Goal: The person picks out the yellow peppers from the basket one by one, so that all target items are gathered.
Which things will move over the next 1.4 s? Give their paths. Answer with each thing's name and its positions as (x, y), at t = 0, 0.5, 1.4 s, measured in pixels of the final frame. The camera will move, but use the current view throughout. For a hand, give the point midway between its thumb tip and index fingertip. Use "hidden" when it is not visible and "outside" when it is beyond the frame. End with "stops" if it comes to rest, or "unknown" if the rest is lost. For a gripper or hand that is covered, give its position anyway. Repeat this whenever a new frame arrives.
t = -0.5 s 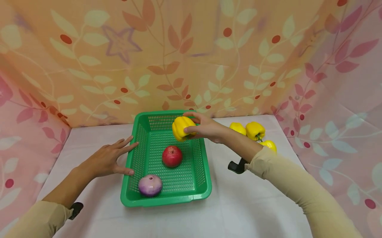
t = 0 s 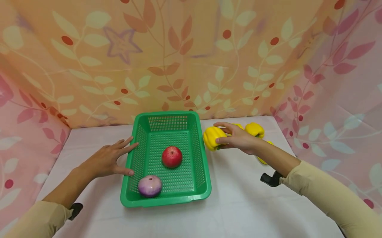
yellow bell pepper: (214, 138) (231, 142) (243, 152)
right hand: (214, 133) (232, 138) (243, 146)

